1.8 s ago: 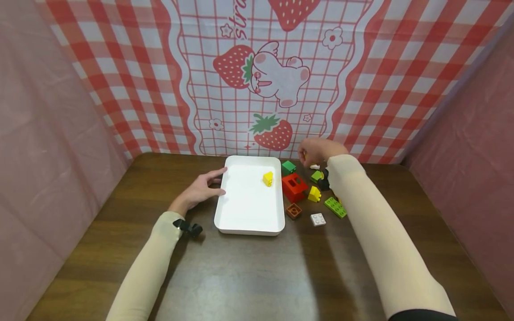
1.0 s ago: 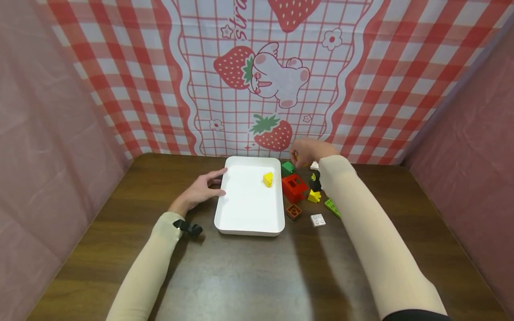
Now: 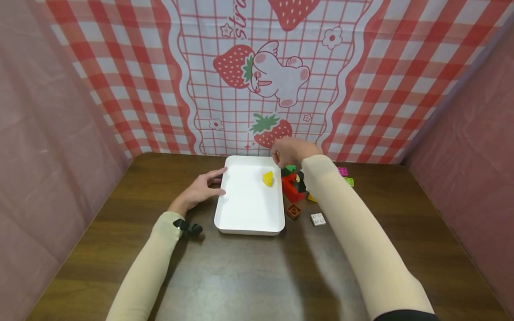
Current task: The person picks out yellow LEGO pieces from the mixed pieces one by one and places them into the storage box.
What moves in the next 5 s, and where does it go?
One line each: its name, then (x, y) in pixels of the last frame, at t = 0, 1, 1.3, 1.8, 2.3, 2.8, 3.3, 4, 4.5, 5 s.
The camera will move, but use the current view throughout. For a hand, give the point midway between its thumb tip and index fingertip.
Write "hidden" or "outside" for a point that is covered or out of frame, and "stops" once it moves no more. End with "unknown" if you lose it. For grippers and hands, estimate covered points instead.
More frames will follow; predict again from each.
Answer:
yellow square LEGO brick: (276, 158) (262, 161) (258, 165) (257, 168) (256, 173) (255, 178) (254, 183) (255, 188) stops
right hand: (282, 167) (268, 171) (266, 175) (265, 178) (264, 183) (262, 188) (262, 191) (262, 197) stops

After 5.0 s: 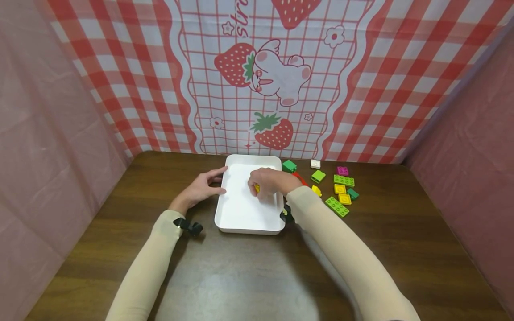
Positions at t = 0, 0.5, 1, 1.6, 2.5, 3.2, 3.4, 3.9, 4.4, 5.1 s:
right hand: (263, 197) (262, 197) (259, 198) (260, 197) (259, 190) (257, 185) (259, 185) (262, 188) (268, 193) (283, 193)

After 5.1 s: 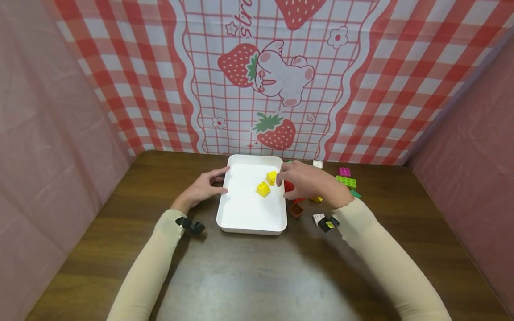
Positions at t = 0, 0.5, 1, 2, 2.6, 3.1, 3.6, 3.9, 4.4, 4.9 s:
right hand: (286, 193) (302, 192) (320, 190) (319, 196) (315, 201) stops

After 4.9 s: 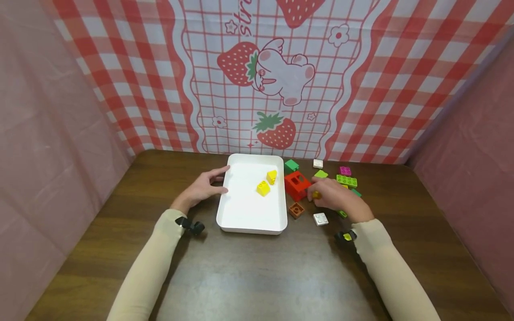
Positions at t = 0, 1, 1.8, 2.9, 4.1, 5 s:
yellow sloped LEGO brick: (316, 194) (320, 191) (319, 182) (317, 180) (310, 174) (294, 173)
right hand: (317, 202) (319, 199) (317, 187) (313, 183) (306, 179) (291, 179)

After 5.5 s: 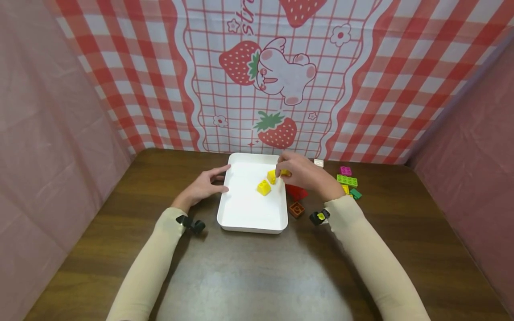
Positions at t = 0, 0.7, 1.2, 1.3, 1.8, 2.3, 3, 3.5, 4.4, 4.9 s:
yellow sloped LEGO brick: (285, 173) (275, 169) (271, 177) (270, 180) (268, 191) (266, 198) (265, 203) stops
right hand: (283, 179) (273, 176) (271, 185) (270, 188) (270, 199) (270, 207) (271, 211) (269, 212) stops

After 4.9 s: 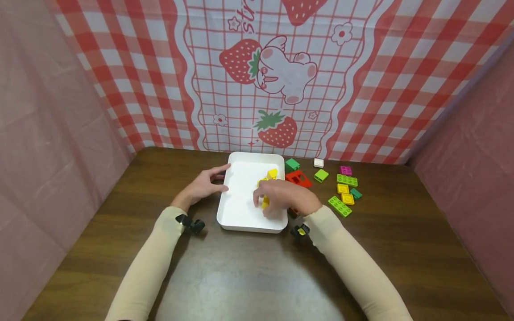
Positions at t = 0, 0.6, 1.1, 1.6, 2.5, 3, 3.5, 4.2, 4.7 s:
right hand: (266, 210) (266, 207) (268, 198) (269, 192) (277, 192) (285, 188) (300, 185) (316, 186) (328, 188)

